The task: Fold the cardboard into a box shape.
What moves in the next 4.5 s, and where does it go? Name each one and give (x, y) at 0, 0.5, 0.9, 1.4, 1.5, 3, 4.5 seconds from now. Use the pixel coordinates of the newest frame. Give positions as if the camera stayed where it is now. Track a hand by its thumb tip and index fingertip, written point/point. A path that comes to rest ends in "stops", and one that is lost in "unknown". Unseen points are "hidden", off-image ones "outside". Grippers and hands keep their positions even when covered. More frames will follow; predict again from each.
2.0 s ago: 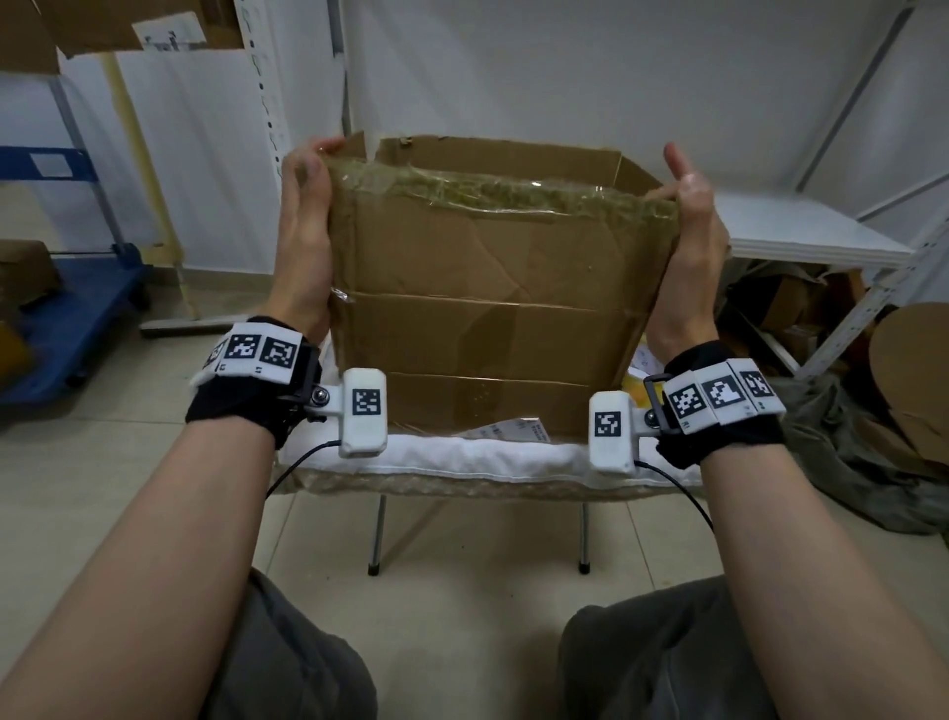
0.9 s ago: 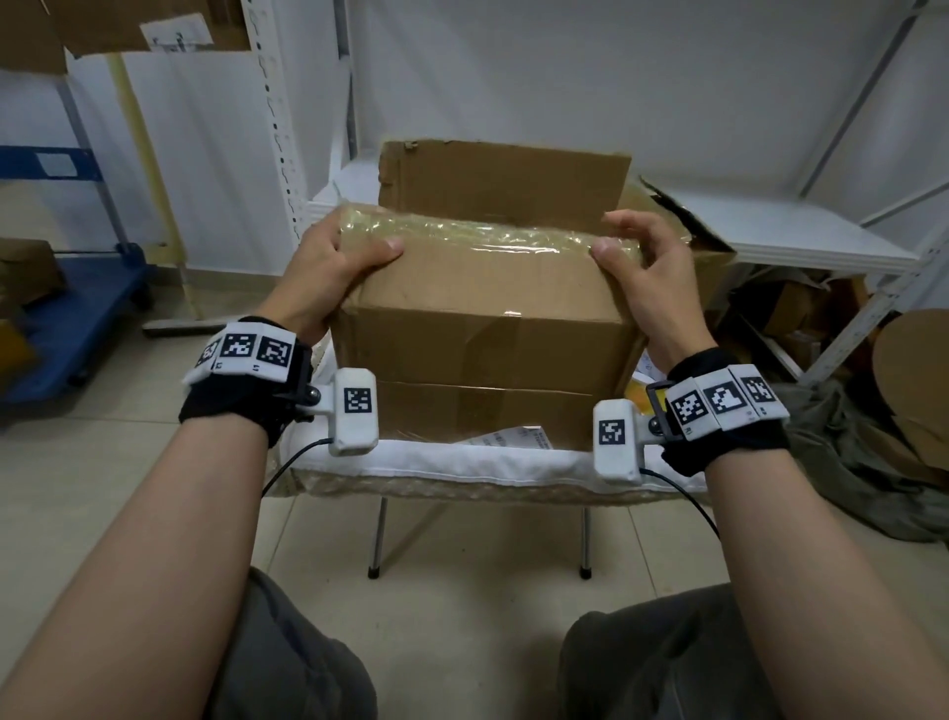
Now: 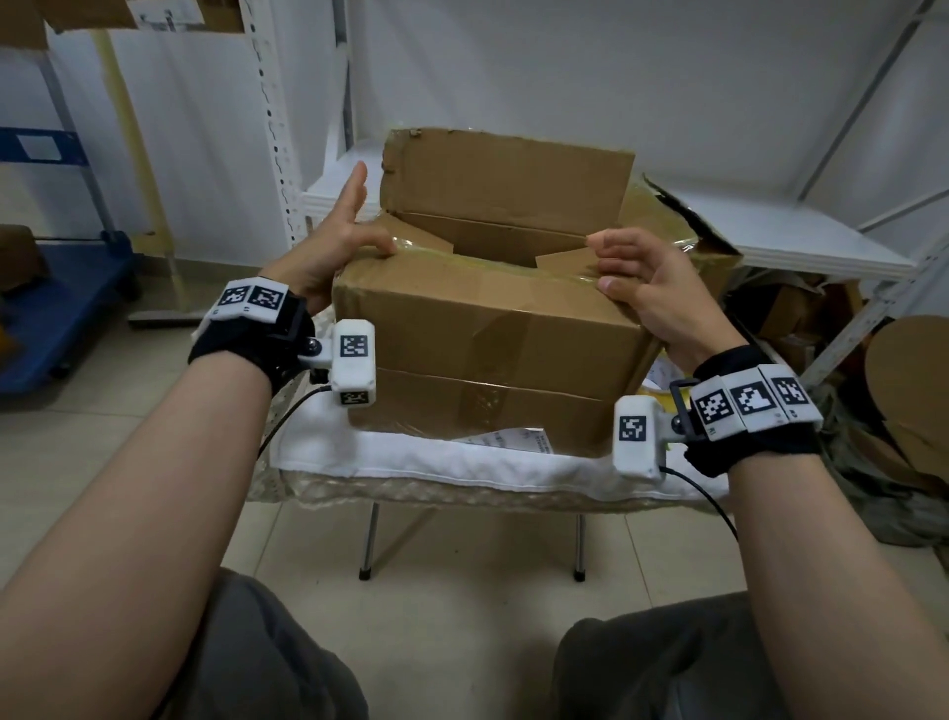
brown cardboard box with white labels: (497, 319) (487, 329) (492, 333) (490, 333) (488, 331) (467, 267) (454, 343)
left hand: (397, 248)/(366, 171) (403, 224)/(416, 223) (426, 293)/(434, 236) (408, 326)/(416, 255) (403, 321)/(411, 252) (449, 349)/(481, 350) (324, 352)/(325, 346)
right hand: (597, 288)/(587, 241) (570, 267)/(576, 233) (644, 221)/(631, 217) (614, 296)/(580, 344) (613, 280)/(569, 326) (620, 276)/(603, 281) (607, 240)/(556, 266)

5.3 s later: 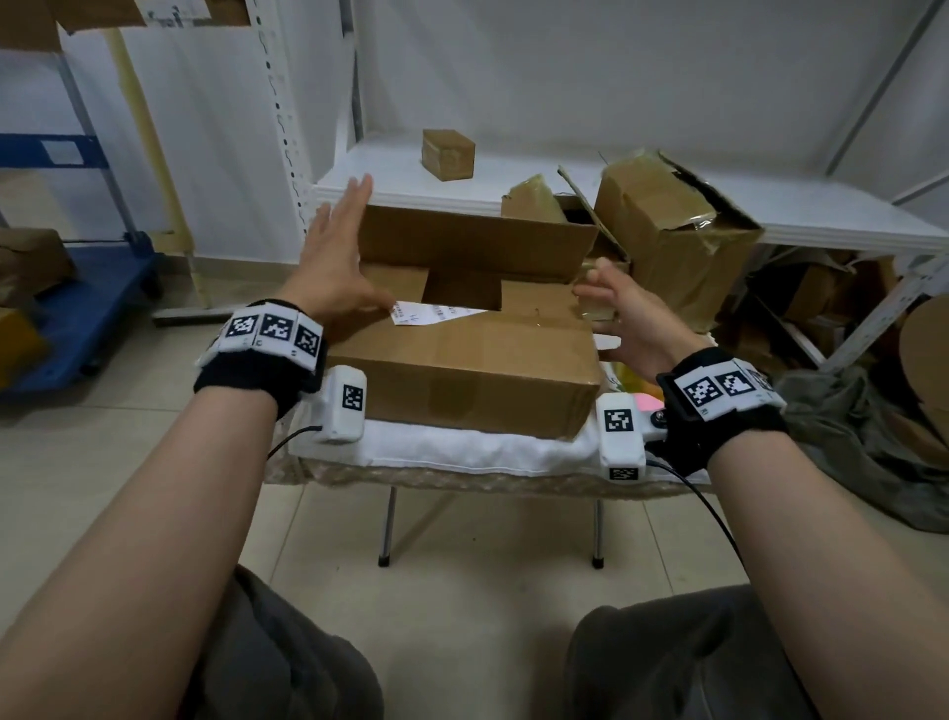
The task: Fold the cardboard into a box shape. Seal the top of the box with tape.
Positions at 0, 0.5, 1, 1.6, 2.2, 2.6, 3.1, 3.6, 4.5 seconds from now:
brown cardboard box with white labels: (467, 341) (473, 349) (460, 315) (459, 206) (464, 325) (459, 340) stops
yellow tape roll: hidden hidden hidden hidden hidden (632, 376) (647, 363) (536, 241) (515, 280)
left hand: (402, 300)/(370, 179) (477, 402)/(483, 314) (459, 372)/(463, 274) (415, 191)/(445, 200) (407, 254)/(418, 300) (426, 306)/(428, 262) (459, 318)/(469, 303) (497, 311)/(456, 221) (485, 263)/(475, 219)
right hand: (587, 270)/(578, 278) (560, 322)/(560, 334) (586, 269)/(568, 305) (539, 265)/(533, 258) (527, 325)/(523, 339) (577, 313)/(569, 322) (654, 383)/(648, 361) (569, 289)/(552, 253) (534, 307)/(517, 269)

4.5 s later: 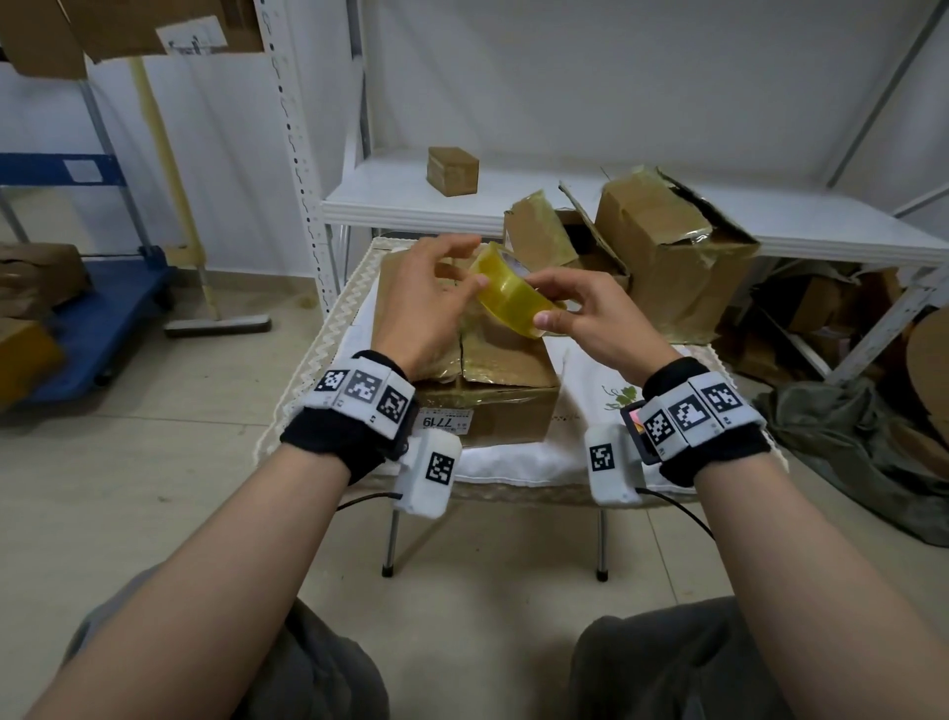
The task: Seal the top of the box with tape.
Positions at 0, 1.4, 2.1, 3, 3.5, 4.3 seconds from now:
yellow tape roll: (513, 294) (501, 311) (499, 307) (513, 263) (469, 268) (457, 259)
left hand: (485, 277)/(475, 235) (459, 321)/(453, 301) (447, 294)/(458, 289) (445, 220)/(444, 202) (450, 197)/(460, 190) (441, 247)/(451, 244)
right hand: (533, 319)/(516, 283) (525, 337)/(503, 306) (502, 319)/(494, 300) (508, 261)/(523, 264) (482, 224)/(473, 275) (458, 271)/(450, 269)

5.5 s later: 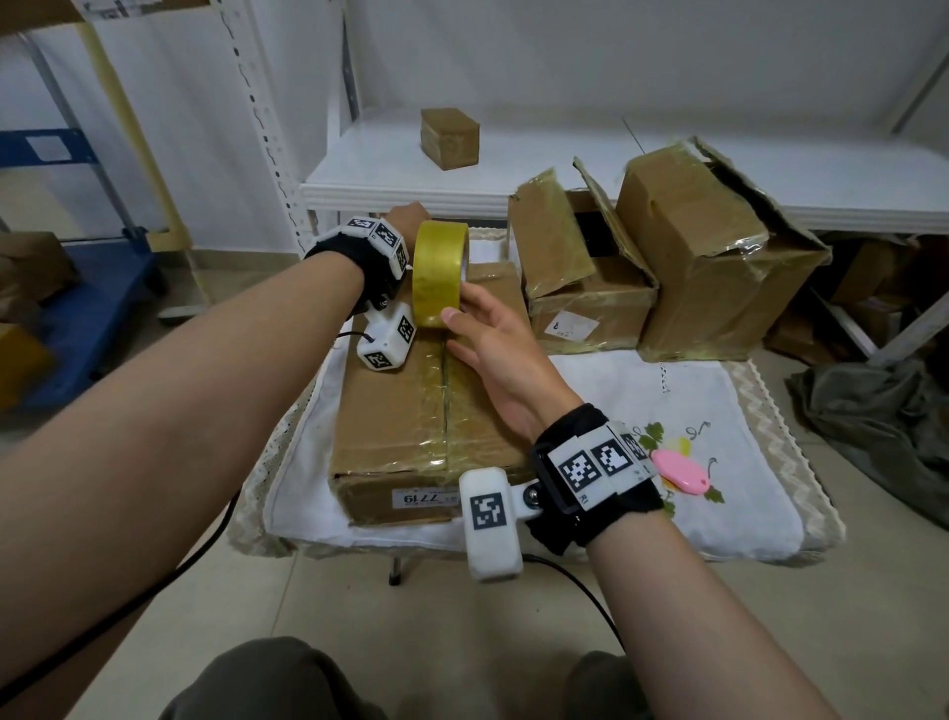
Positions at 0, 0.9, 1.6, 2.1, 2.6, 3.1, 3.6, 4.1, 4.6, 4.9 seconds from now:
yellow tape roll: (439, 275) (437, 277) (436, 300) (446, 349) (447, 324) (442, 325) (442, 355) (439, 349) (471, 335) (483, 330)
left hand: (416, 241)/(415, 241) (422, 243)/(415, 257) (438, 292)/(429, 296) (457, 284)/(426, 305) (437, 302)/(429, 282) (425, 332)/(424, 324) (420, 331)/(405, 331) (431, 332)/(424, 326) (411, 334)/(392, 270) (391, 306)/(383, 305)
right hand: (444, 314)/(439, 284) (444, 322)/(432, 294) (442, 309)/(439, 300) (454, 310)/(449, 339) (443, 362)/(438, 347) (437, 350)/(430, 347) (445, 337)/(442, 369) (427, 368)/(424, 367) (478, 310)/(448, 335) (505, 303)/(478, 318)

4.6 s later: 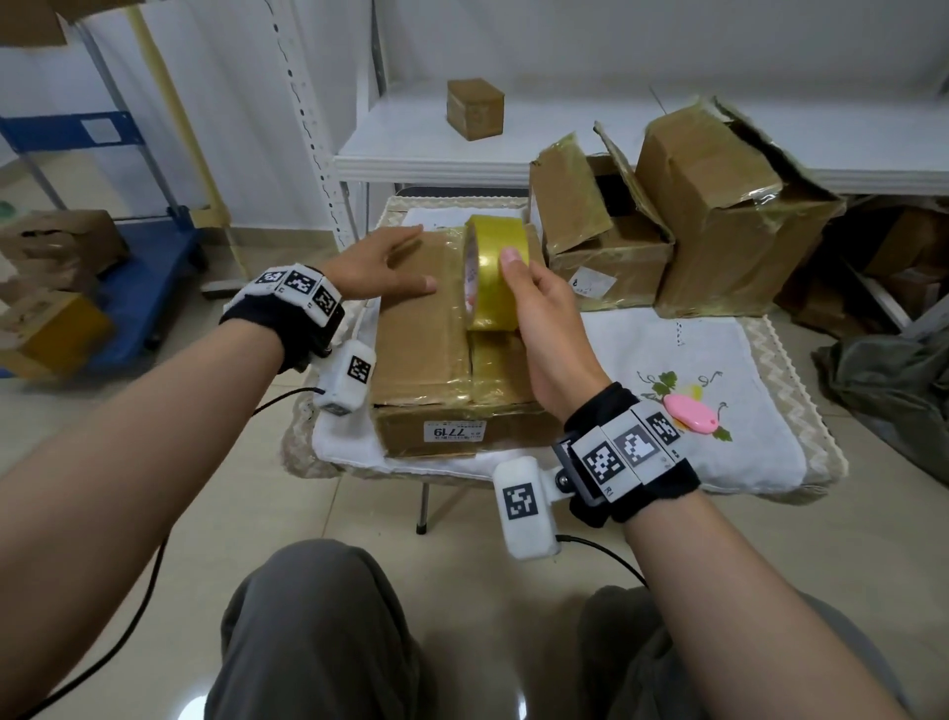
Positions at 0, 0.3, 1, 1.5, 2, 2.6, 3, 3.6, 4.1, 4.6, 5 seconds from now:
brown cardboard box with white labels: (461, 344) (465, 341) (465, 317) (466, 354) (465, 358) (466, 360) (473, 358) stops
yellow tape roll: (495, 273) (506, 268) (508, 237) (501, 277) (523, 280) (509, 221) (538, 254) (528, 304) (529, 300) (534, 275) (512, 185)
left hand: (440, 283)/(423, 227) (422, 257)/(413, 261) (381, 242)/(381, 249) (396, 299)/(372, 253) (480, 350)/(465, 279) (487, 349)/(468, 277) (485, 351)/(463, 275) (481, 356)/(472, 280) (481, 380)/(482, 305) (483, 363)/(461, 270) (482, 346)/(456, 259)
right hand: (502, 250)/(475, 274) (526, 244)/(502, 257) (489, 253)/(498, 233) (494, 294)/(517, 252) (522, 280)/(520, 255) (510, 238)/(511, 202) (540, 249)/(554, 255) (519, 292)/(518, 286) (517, 283)/(520, 273) (537, 273)/(537, 244) (510, 203)/(530, 171)

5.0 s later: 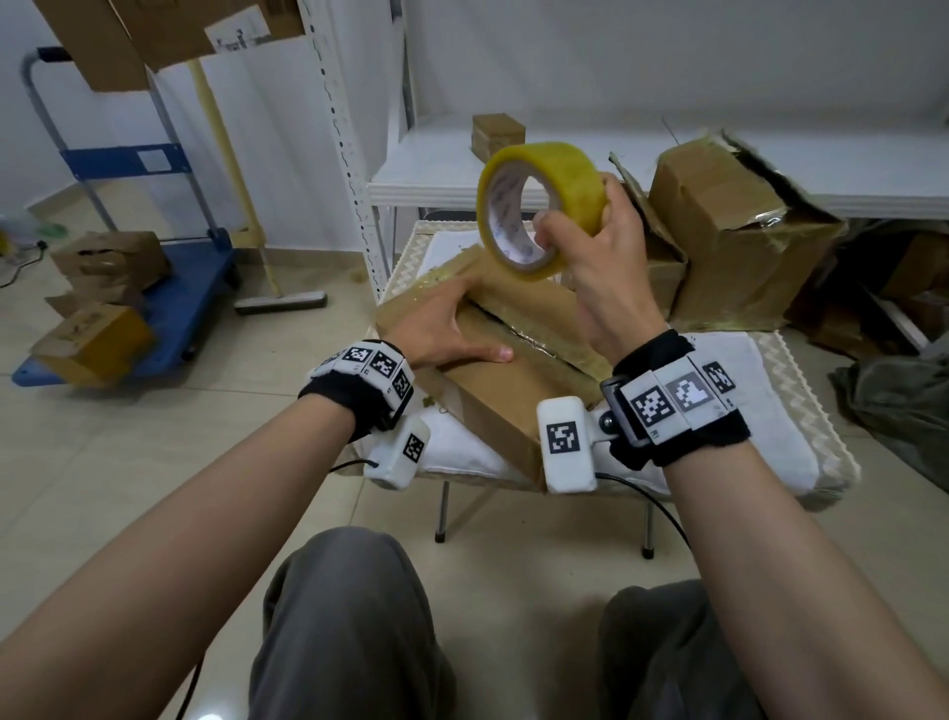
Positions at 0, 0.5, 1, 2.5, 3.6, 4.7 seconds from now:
yellow tape roll: (540, 208) (571, 255) (582, 266) (549, 328) (572, 334) (589, 334)
left hand: (508, 351)/(484, 273) (477, 302)/(478, 294) (472, 308)/(470, 307) (468, 339)/(480, 332) (518, 392)/(523, 341) (588, 441)/(548, 336)
right hand: (538, 222)/(555, 196) (571, 247)/(575, 236) (578, 256)/(582, 241) (546, 330)/(557, 300) (558, 320)/(577, 309) (598, 306)/(586, 329)

